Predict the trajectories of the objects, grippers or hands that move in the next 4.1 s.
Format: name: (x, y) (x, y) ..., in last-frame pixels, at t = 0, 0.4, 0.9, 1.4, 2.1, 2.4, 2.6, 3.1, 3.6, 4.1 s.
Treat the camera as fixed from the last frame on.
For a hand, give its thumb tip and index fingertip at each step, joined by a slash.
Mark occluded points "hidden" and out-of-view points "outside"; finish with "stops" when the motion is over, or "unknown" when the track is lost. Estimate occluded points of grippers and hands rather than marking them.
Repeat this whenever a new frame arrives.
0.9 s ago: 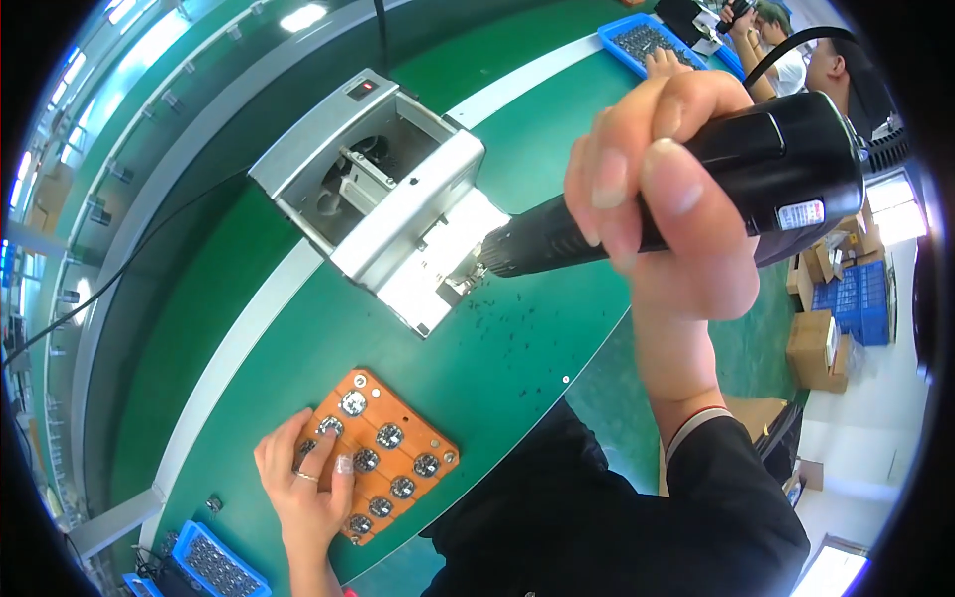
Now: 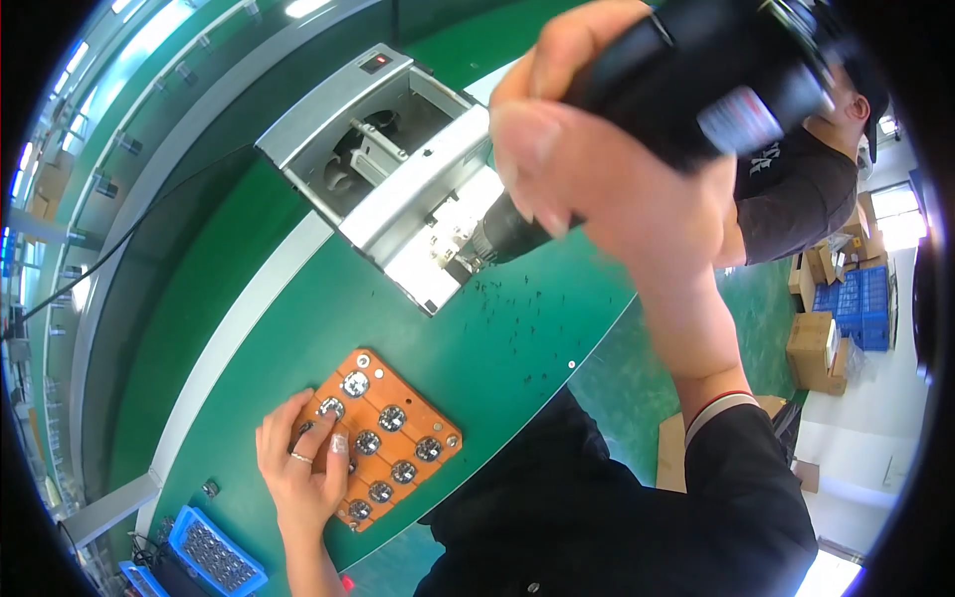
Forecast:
black electric screwdriver: (649, 112) (544, 237) (256, 442) (247, 459) (267, 440) (699, 250) (700, 205) (695, 168) (678, 179) (661, 175)
left hand: (333, 441)/(326, 420) (343, 443)/(327, 418) (352, 439)/(336, 417) (352, 438)/(335, 415) (349, 433)/(333, 420) (340, 436)/(327, 418) (333, 438)/(324, 420) (318, 444)/(319, 424) stops
right hand: (534, 137)/(533, 74) (571, 146)/(556, 109) (238, 452)/(247, 390) (238, 479)/(249, 420) (278, 435)/(211, 388) (817, 206)/(797, 136) (780, 161)/(764, 110) (656, 188)/(678, 106) (582, 204)/(633, 114) (634, 136)/(630, 84)

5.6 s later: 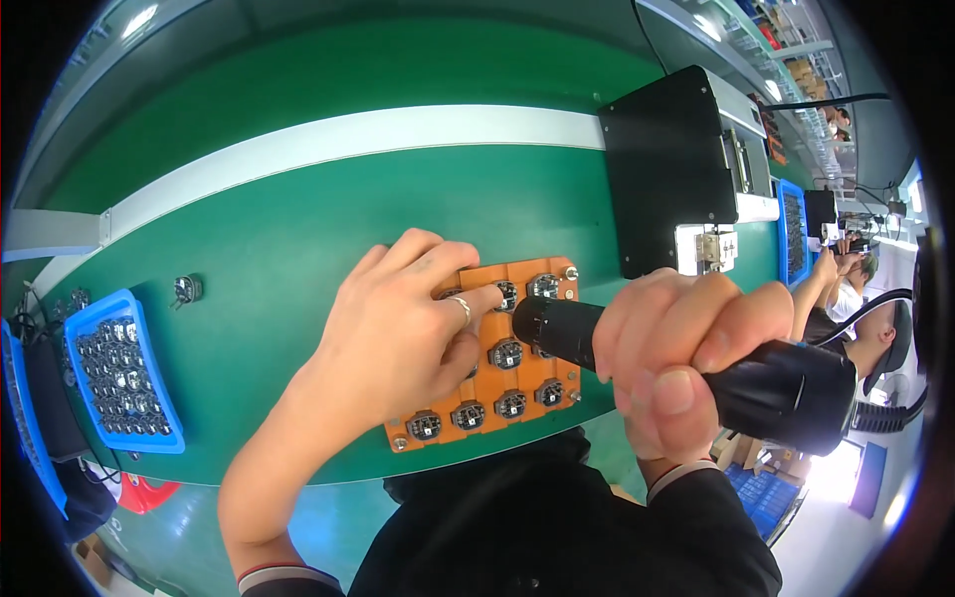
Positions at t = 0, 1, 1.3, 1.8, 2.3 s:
black electric screwdriver: (689, 366) (807, 438) (782, 418) (856, 356) (847, 324)
left hand: (454, 329)/(485, 299) (487, 342)/(493, 312) (484, 398)/(495, 368) (468, 384)/(477, 358) (465, 384)/(472, 357)
right hand: (623, 400)/(725, 349) (813, 462)/(839, 402) (777, 416)/(798, 390) (855, 341)/(866, 319) (831, 287)/(848, 279)

